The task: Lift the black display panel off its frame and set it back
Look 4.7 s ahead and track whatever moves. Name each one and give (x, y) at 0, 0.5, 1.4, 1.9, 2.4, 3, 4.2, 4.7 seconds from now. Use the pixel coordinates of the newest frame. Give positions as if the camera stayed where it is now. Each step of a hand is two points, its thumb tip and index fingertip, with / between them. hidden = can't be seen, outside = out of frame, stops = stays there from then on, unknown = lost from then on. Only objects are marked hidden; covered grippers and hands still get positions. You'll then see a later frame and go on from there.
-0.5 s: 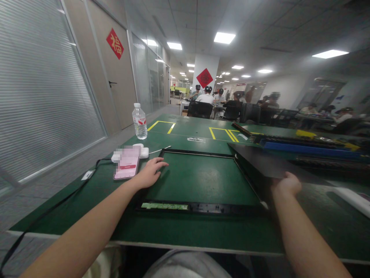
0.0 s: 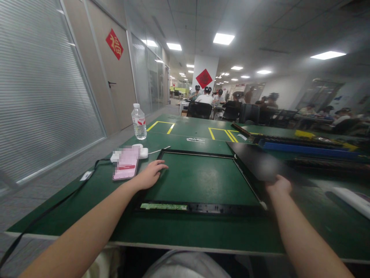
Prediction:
black display panel: (265, 162) (264, 163) (243, 158) (230, 155) (211, 163) (194, 161) (195, 167) (195, 167)
left hand: (159, 174)/(168, 169) (160, 174)/(168, 163) (160, 171)/(166, 159) (156, 153)/(162, 153) (160, 157)/(164, 152) (151, 153)/(156, 145) (156, 160)/(154, 154) (157, 160)/(154, 155)

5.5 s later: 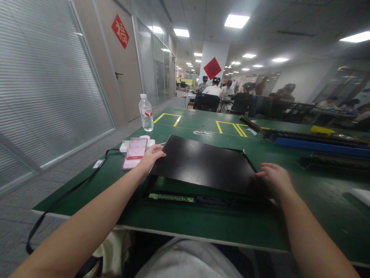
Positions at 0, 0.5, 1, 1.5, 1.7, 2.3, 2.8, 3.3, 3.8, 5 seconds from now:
black display panel: (205, 162) (205, 163) (205, 163) (205, 164) (205, 164) (205, 164) (205, 165) (205, 165) (205, 164) (208, 170)
left hand: (167, 154)/(164, 149) (167, 156)/(164, 151) (168, 157)/(164, 151) (168, 157)/(165, 152) (168, 156)/(165, 152) (168, 157)/(166, 150) (168, 158)/(168, 150) (169, 158)/(167, 151) (169, 156)/(167, 150) (169, 163)/(167, 160)

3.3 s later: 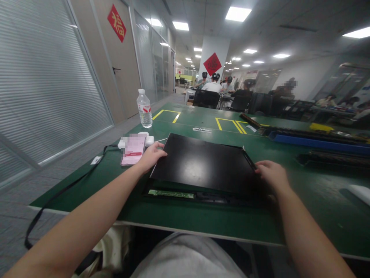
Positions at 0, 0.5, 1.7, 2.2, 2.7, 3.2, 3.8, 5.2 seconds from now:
left hand: (168, 154)/(166, 148) (168, 153)/(166, 146) (168, 159)/(166, 157) stops
right hand: (259, 167)/(256, 166) (258, 167)/(255, 166) (258, 166)/(257, 166) (258, 167)/(256, 167) (258, 167)/(256, 167) (258, 167)/(256, 167) (258, 167)/(256, 167) (247, 169)/(241, 167)

